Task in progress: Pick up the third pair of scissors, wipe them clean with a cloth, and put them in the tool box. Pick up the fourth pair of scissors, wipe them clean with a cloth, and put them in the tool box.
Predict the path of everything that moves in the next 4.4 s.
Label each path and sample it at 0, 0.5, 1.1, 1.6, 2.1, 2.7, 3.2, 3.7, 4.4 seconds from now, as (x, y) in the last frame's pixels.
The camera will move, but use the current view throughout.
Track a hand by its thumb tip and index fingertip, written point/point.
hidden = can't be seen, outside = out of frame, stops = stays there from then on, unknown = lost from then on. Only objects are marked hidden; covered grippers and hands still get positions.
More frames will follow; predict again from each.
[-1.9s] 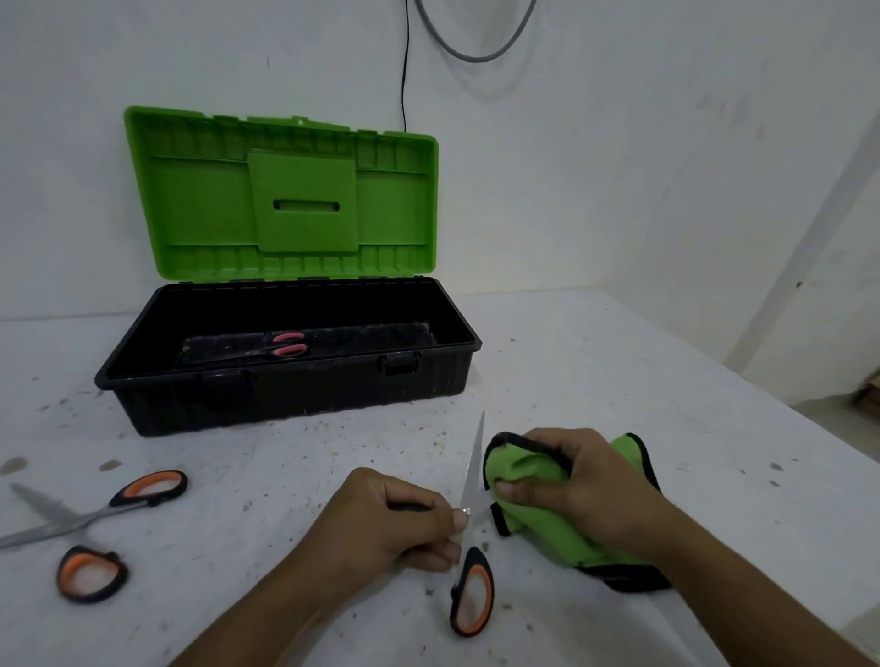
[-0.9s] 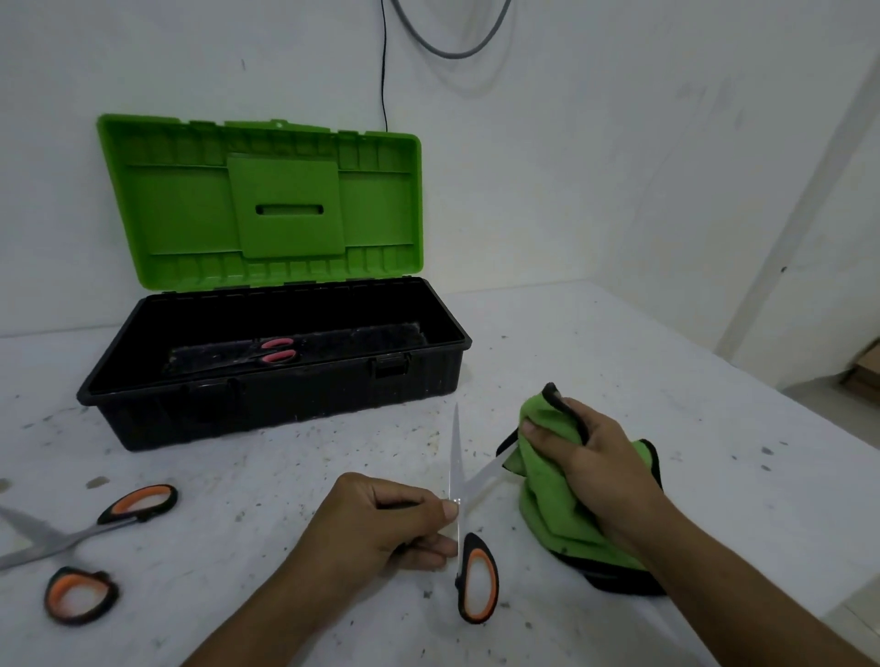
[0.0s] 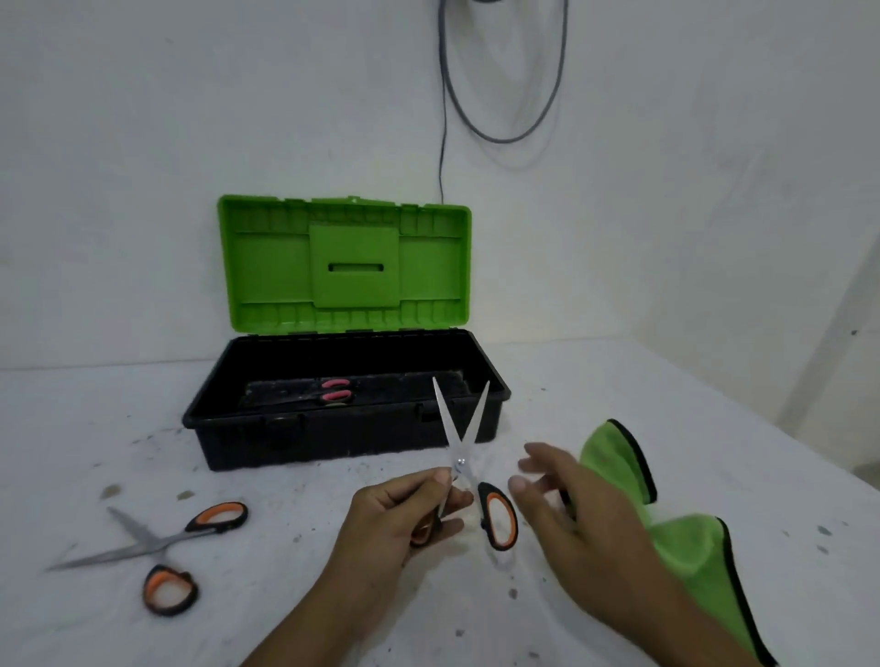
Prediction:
orange and black handled scissors: (461, 462) (417, 441) (352, 403) (371, 350) (367, 371) (362, 401) (346, 384) hidden hidden
left hand: (444, 474)/(464, 477) (403, 465)/(428, 451) (338, 430)/(345, 410) (311, 381)/(312, 366) (289, 396)/(294, 383) (276, 403)/(281, 389) (220, 417)/(222, 404) (137, 545)/(129, 530) (126, 580)/(141, 578)
right hand: (516, 477)/(515, 449) (446, 466)/(447, 520) (317, 470)/(332, 413) (358, 376)/(374, 393) (359, 383)/(387, 378) (368, 396)/(373, 397) (340, 339)/(342, 352) (186, 523)/(175, 502) (193, 533)/(203, 505)

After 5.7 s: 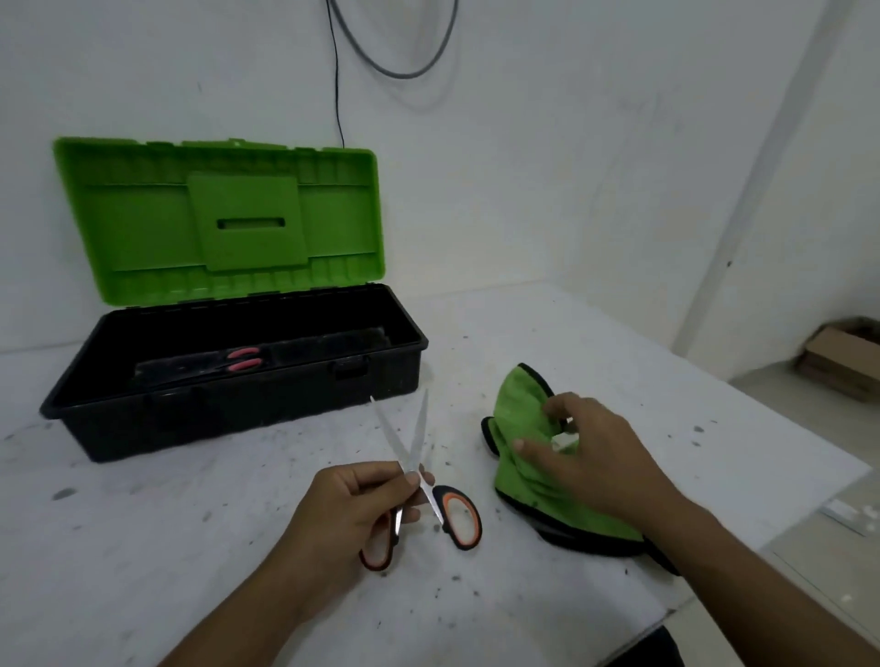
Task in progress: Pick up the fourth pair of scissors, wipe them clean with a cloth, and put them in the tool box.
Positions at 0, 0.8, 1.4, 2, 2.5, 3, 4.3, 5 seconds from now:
orange and black handled scissors: (413, 472) (386, 457) (384, 476) (395, 473) (384, 471) (395, 481) (377, 467) (384, 471)
green cloth with black trim: (557, 470) (562, 417) (479, 497) (473, 486) (496, 471) (495, 473) (531, 481) (563, 480)
left hand: (414, 476)/(430, 480) (391, 468)/(407, 467) (399, 474)/(411, 473) (404, 479)/(413, 480) (391, 477)/(402, 481) (400, 484)/(412, 487) (385, 467)/(399, 479) (392, 470)/(404, 486)
right hand: (518, 438)/(540, 413) (539, 327)/(557, 339) (415, 459)/(429, 489) (437, 428)/(423, 427) (483, 393)/(470, 392) (476, 409)/(471, 401) (427, 468)/(415, 427) (462, 449)/(449, 423)

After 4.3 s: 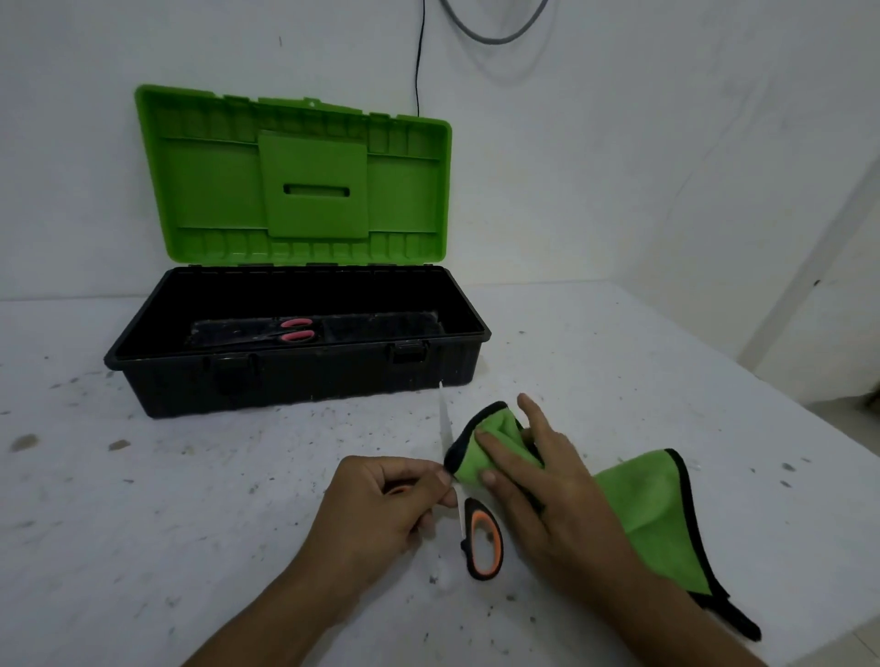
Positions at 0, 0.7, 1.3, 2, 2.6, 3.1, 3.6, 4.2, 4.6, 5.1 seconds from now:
orange and black handled scissors: (452, 476) (457, 483) (456, 471) (468, 485) (477, 464) (477, 475) (470, 463) (476, 462) (469, 476) (464, 485)
green cloth with black trim: (612, 509) (643, 511) (651, 505) (619, 511) (651, 511) (636, 501) (633, 498) (644, 504) (636, 515) (624, 511)
left hand: (443, 468)/(458, 483) (451, 472)/(464, 492) (445, 466)/(460, 491) (428, 482)/(453, 462) (433, 469)/(454, 463) (438, 478)/(462, 477) (425, 465)/(450, 463) (430, 464)/(451, 464) (444, 466)/(450, 463) (468, 498)/(446, 493)
right hand: (490, 476)/(476, 427) (524, 457)/(510, 426) (539, 442)/(532, 410) (491, 495)/(470, 454) (536, 495)/(499, 449) (523, 500)/(483, 467) (534, 498)/(480, 472) (511, 485)/(504, 466) (496, 507)/(486, 474) (478, 510)/(476, 479)

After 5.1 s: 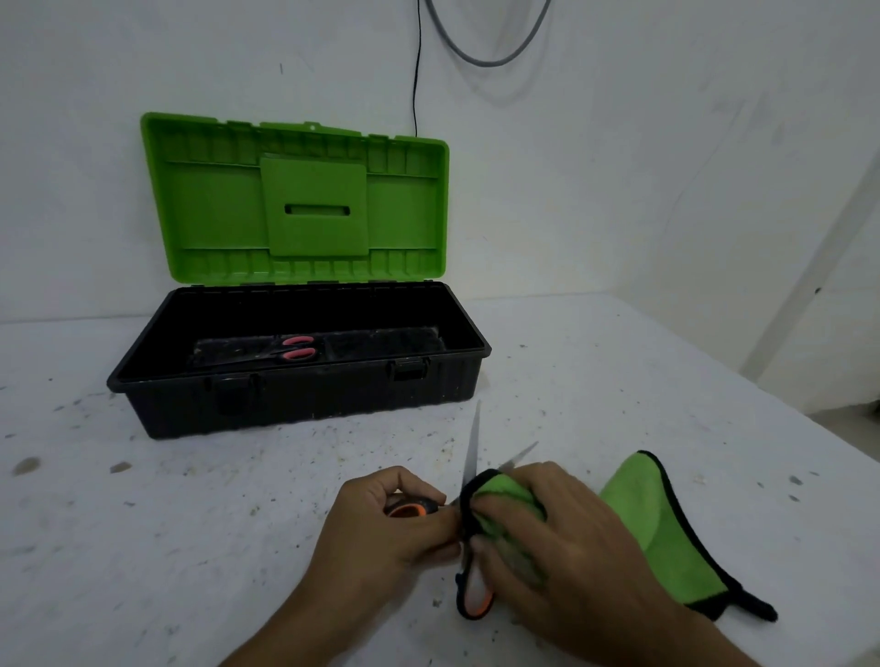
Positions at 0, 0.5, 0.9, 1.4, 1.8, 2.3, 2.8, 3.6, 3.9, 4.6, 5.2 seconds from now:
orange and black handled scissors: (465, 505) (470, 516) (480, 535) (482, 539) (481, 541) (486, 534) (476, 508) (471, 490) (466, 496) (466, 483) (475, 480)
green cloth with black trim: (627, 529) (629, 512) (620, 474) (561, 445) (569, 476) (636, 472) (643, 535) (647, 531) (635, 541) (644, 536) (584, 560)
left hand: (469, 518)/(447, 513) (475, 536)/(450, 528) (486, 551)/(459, 538) (487, 559)/(462, 541) (486, 560)/(463, 539) (488, 557)/(465, 540) (479, 527)/(454, 518) (472, 512)/(453, 501) (477, 514)/(453, 506) (460, 497)/(444, 492) (465, 488)/(451, 456)
right hand: (480, 530)/(477, 498) (501, 510)/(481, 476) (520, 503)/(492, 482) (537, 469)/(502, 460) (546, 452)/(510, 450) (608, 404)/(578, 392) (513, 511)/(496, 480) (522, 482)/(503, 461) (491, 502)/(472, 469) (517, 486)/(493, 466) (508, 444)/(498, 473)

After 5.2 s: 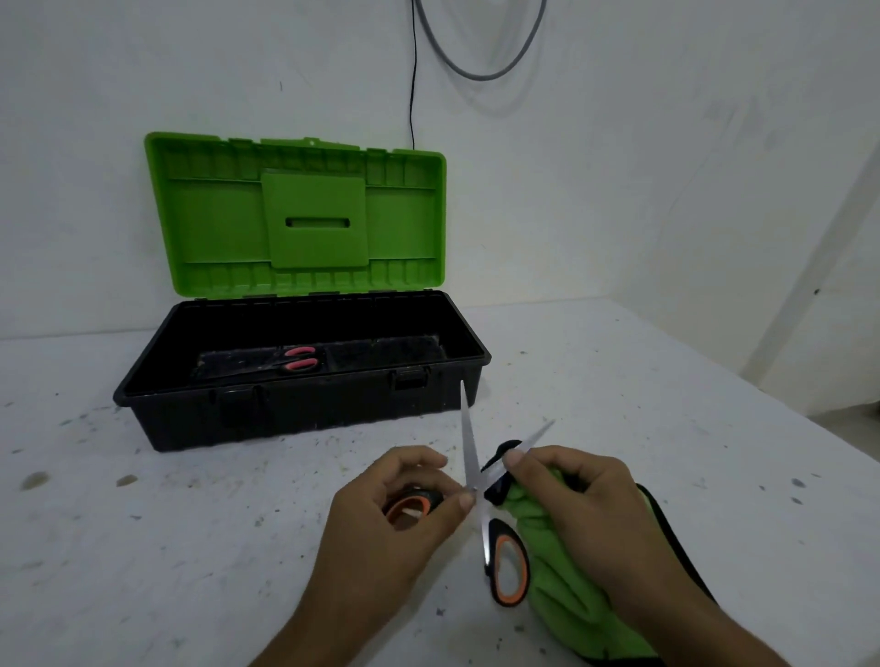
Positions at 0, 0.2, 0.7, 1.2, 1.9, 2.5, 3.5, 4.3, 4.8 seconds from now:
orange and black handled scissors: (476, 488) (485, 478) (447, 471) (438, 473) (434, 488) (428, 488) (425, 492) (440, 499) (440, 500)
green cloth with black trim: (584, 567) (580, 565) (575, 551) (628, 544) (643, 565) (646, 575) (623, 553) (582, 539) (583, 528)
left hand: (466, 496)/(452, 465) (478, 526)/(480, 458) (447, 466)/(464, 465) (424, 455)/(460, 471) (387, 444)/(444, 501) (380, 441)/(444, 488) (388, 450)/(442, 499) (413, 458)/(438, 521) (411, 457)/(454, 513)
right hand: (508, 452)/(498, 481) (514, 442)/(505, 468) (498, 502)/(510, 473) (511, 490)/(499, 456) (505, 522)/(489, 468) (489, 515)/(474, 472) (477, 510)/(452, 485) (516, 427)/(507, 408) (535, 421)/(529, 409)

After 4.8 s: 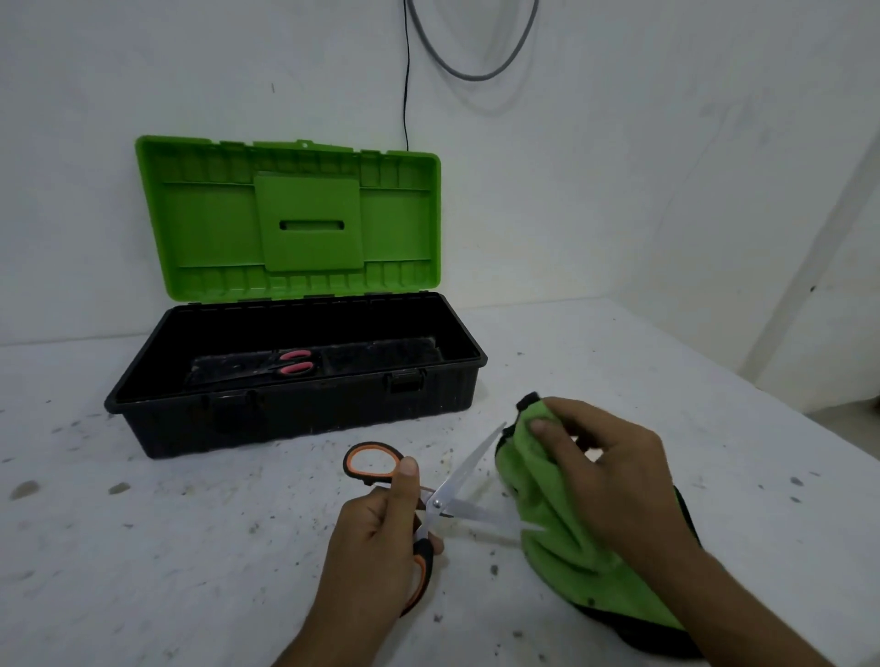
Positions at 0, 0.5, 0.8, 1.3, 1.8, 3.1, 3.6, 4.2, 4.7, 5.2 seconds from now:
orange and black handled scissors: (436, 503) (425, 501) (437, 512) (418, 491) (387, 480) (404, 488) (419, 497) (411, 476) (434, 476) (448, 476)
green cloth with black trim: (580, 529) (615, 542) (621, 538) (615, 534) (595, 516) (582, 495) (592, 510) (569, 511) (552, 518) (565, 505)
left hand: (407, 460)/(451, 516) (404, 466)/(437, 493) (410, 462)/(438, 493) (379, 445)/(415, 462) (349, 438)/(386, 450) (366, 442)/(404, 448) (383, 451)/(424, 465) (391, 456)/(422, 450) (444, 477)/(421, 461) (445, 501)/(422, 464)
right hand: (531, 422)/(525, 410) (444, 519)/(457, 508) (471, 523)/(466, 522) (492, 505)/(470, 509) (526, 521)/(503, 508) (508, 532)/(485, 522) (443, 519)/(461, 518) (518, 441)/(523, 461) (523, 452)/(518, 469) (566, 424)/(555, 441)

